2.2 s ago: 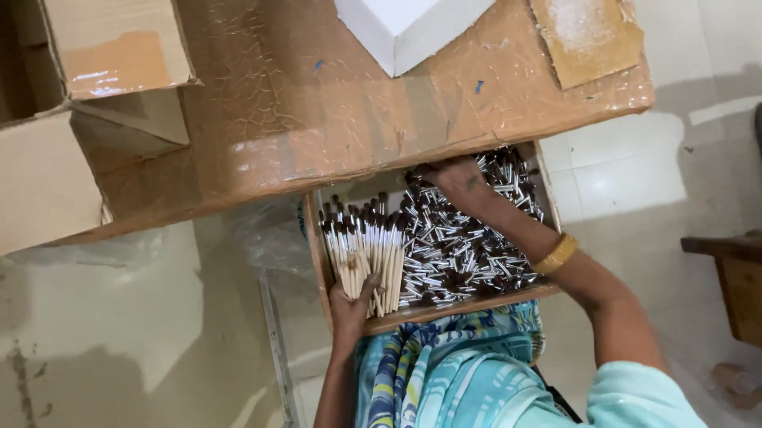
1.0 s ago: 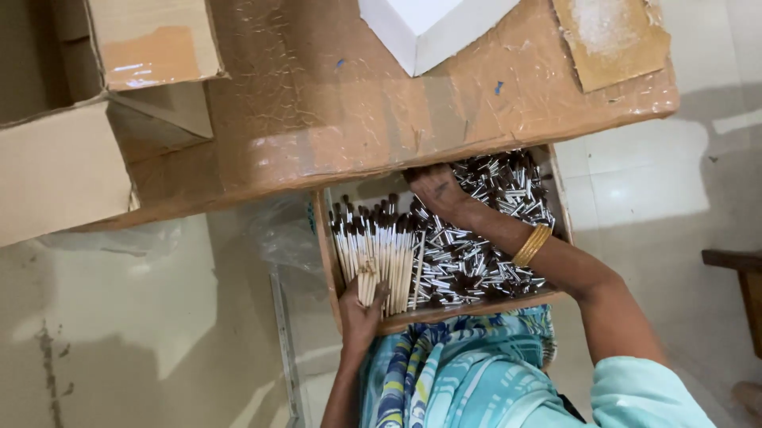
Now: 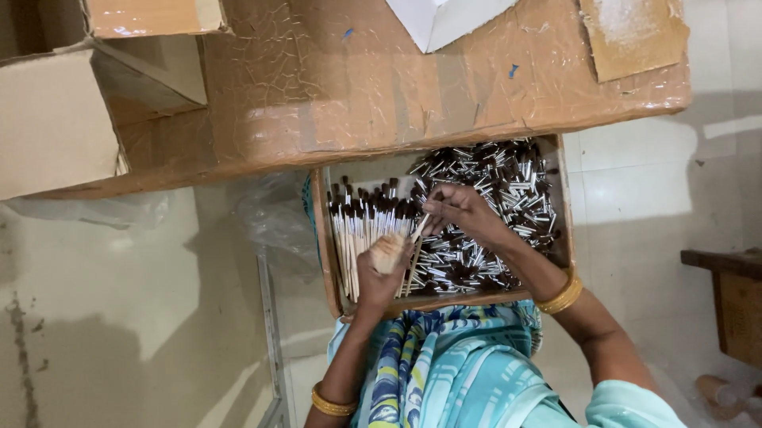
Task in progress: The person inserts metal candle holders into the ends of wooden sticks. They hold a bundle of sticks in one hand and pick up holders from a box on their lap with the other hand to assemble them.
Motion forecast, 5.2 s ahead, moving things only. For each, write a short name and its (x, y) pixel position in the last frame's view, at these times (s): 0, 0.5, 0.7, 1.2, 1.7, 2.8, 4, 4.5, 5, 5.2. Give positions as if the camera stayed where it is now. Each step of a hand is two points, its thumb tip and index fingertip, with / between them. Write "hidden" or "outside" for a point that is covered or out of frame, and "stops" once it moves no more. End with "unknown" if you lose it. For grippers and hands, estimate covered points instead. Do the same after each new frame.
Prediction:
bundle of wooden sticks: (387, 253) (363, 268) (367, 260) (377, 253) (371, 267) (392, 256) (370, 254) (369, 261) (369, 256) (377, 250)
metal holder with dark tip: hidden hidden (425, 187) (431, 215) hidden hidden hidden hidden hidden hidden
metal holder with dark tip: hidden hidden hidden hidden hidden hidden hidden hidden (426, 178) (424, 208)
left hand: (405, 256)/(406, 243) (383, 272)/(374, 254) (391, 257)/(390, 245) (405, 253)/(405, 245) (384, 270)/(383, 260) (392, 259)/(392, 247) (398, 255)/(396, 247) (383, 264)/(381, 259) (390, 251)/(394, 236) (398, 249)/(405, 236)
right hand: (429, 204)/(427, 211) (429, 174)/(427, 163) (427, 189)/(427, 183) (436, 204)/(434, 208) (441, 174)/(439, 172) (415, 203)/(414, 202) (411, 224)/(406, 228) (431, 179)/(427, 171) (430, 183)/(428, 178) (429, 196)/(424, 199)

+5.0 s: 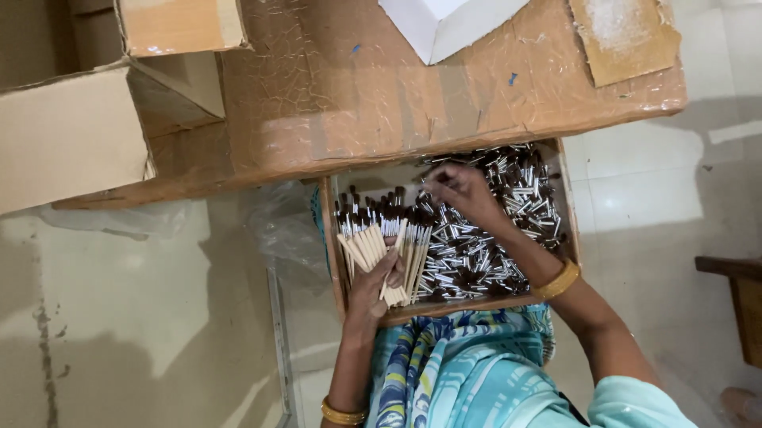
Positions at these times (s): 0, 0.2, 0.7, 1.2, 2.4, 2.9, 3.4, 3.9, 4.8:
bundle of wooden sticks: (373, 258) (381, 252) (380, 253) (382, 249) (383, 242) (384, 243) (392, 243) (365, 265) (368, 248)
metal holder with dark tip: (426, 181) (425, 209) (434, 212) (430, 221) hidden hidden hidden hidden hidden
metal holder with dark tip: hidden hidden hidden hidden (438, 180) (438, 200) (418, 196) hidden hidden
left hand: (393, 252)/(397, 238) (402, 249)/(408, 238) (407, 252)/(411, 242) (410, 251)/(412, 245) (405, 239)/(407, 230) (416, 242)/(417, 234) (407, 236)/(404, 230) (372, 271)/(366, 251) (387, 246)/(391, 243)
right hand: (430, 186)/(428, 180) (430, 197)/(425, 200) (439, 202)/(435, 207) (435, 212)/(433, 215) (431, 187)/(428, 187) (435, 199)/(432, 203) (416, 210)/(415, 213) (419, 204)/(405, 192) (429, 171)/(427, 165)

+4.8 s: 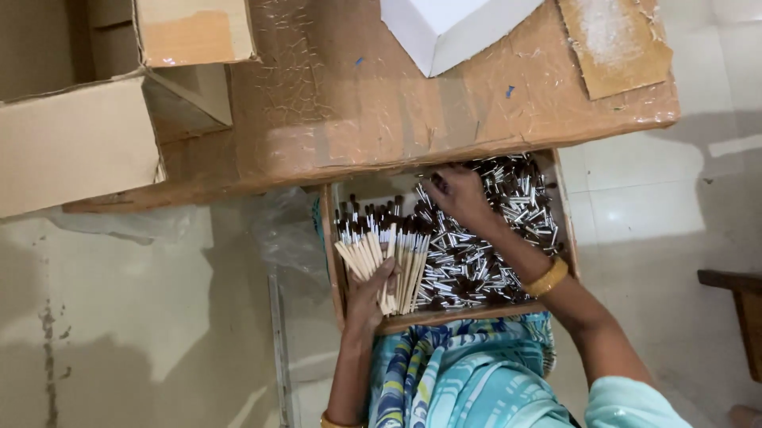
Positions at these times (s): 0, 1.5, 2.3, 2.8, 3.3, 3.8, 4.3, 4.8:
bundle of wooden sticks: (368, 264) (387, 256) (388, 262) (395, 266) (367, 277) (369, 275) (361, 271) (379, 263)
metal holder with dark tip: hidden (438, 196) (440, 220) (426, 225) hidden hidden hidden hidden
left hand: (387, 262)/(391, 259) (413, 257)/(411, 241) (412, 260)/(415, 252) (410, 266)/(408, 253) (388, 270)/(394, 263) (382, 271)/(381, 256) (373, 274)/(377, 272) (398, 262)/(403, 252)
right hand: (427, 187)/(426, 181) (441, 202)/(441, 194) (440, 216)/(436, 219) (424, 225)/(423, 229) (409, 235)/(401, 234) (421, 197)/(420, 191) (415, 193)/(419, 194) (428, 213)/(424, 213)

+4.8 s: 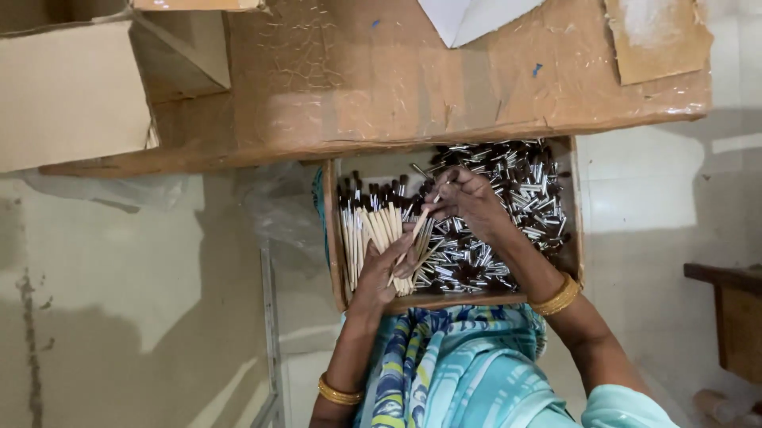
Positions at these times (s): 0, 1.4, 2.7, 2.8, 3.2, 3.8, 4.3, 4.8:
bundle of wooden sticks: (386, 238) (381, 249) (390, 242) (411, 250) (402, 245) (381, 240) (365, 253) (364, 250)
metal holder with dark tip: hidden hidden (426, 203) (426, 199) (428, 186) hidden hidden hidden
left hand: (406, 238)/(412, 228) (390, 256)/(388, 237) (409, 240)/(408, 223) (413, 244)/(410, 222) (413, 241)/(410, 221) (384, 243)/(388, 223) (376, 253)/(376, 243) (378, 255)/(379, 248)
right hand: (442, 188)/(438, 188) (418, 168)/(424, 170) (430, 191)/(428, 194) (429, 190)/(427, 193) (424, 202)/(422, 187) (481, 124)/(480, 115) (546, 116)/(544, 110) (543, 157)/(547, 151)

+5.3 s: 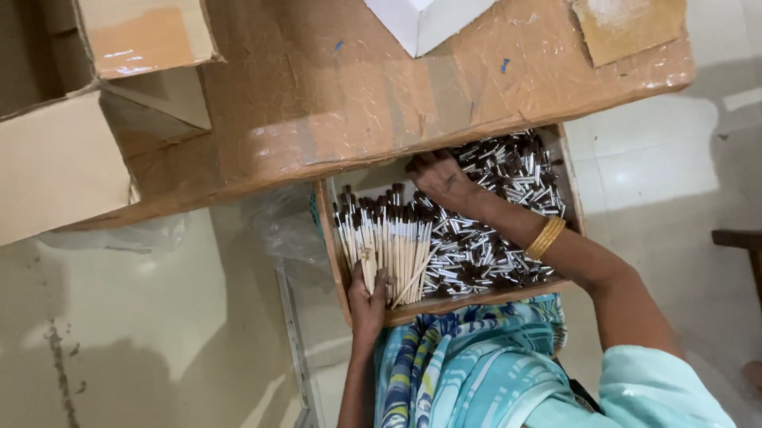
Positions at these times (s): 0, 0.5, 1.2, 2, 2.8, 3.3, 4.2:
bundle of wooden sticks: (369, 269) (378, 260) (408, 271) (384, 257) (402, 264) (394, 270) (412, 278)
metal holder with dark tip: hidden (421, 210) (423, 230) hidden hidden hidden hidden
metal holder with dark tip: hidden hidden hidden (428, 188) (435, 218) (441, 227) (431, 235)
left hand: (384, 272)/(383, 265) (398, 258)/(404, 248) (405, 274)/(404, 252) (403, 253)/(411, 240) (426, 267)/(426, 262) (414, 266)/(420, 262) (413, 273)/(417, 256)
right hand: (427, 179)/(419, 167) (429, 200)/(423, 204) (425, 221)/(424, 224) (433, 198)/(424, 191) (427, 227)/(427, 232) (444, 213)/(441, 218) (434, 221)/(434, 224)

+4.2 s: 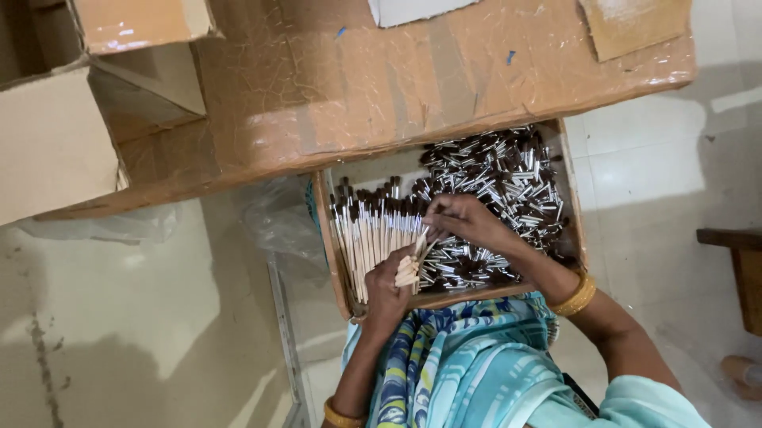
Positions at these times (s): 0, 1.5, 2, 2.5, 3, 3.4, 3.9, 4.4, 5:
bundle of wooden sticks: (407, 270) (371, 264) (382, 251) (393, 259) (373, 257) (383, 248) (382, 264) (378, 252) (401, 257)
metal holder with dark tip: hidden hidden hidden hidden (429, 169) (430, 207) hidden hidden hidden
metal holder with dark tip: hidden hidden hidden hidden hidden hidden hidden (432, 167) (423, 220)
left hand: (408, 265)/(412, 248) (381, 267)/(382, 257) (401, 249)/(408, 239) (394, 256)/(391, 247) (392, 254)/(394, 241) (408, 248)/(412, 239) (387, 270)/(387, 249) (393, 258)/(396, 248) (408, 258)/(409, 246)
right hand: (431, 213)/(430, 217) (435, 173)/(431, 171) (426, 201)/(424, 203) (422, 198)/(421, 197) (427, 176)/(424, 171) (428, 209)/(428, 207) (429, 183)/(427, 186) (428, 176)/(428, 166) (423, 216)/(425, 216)

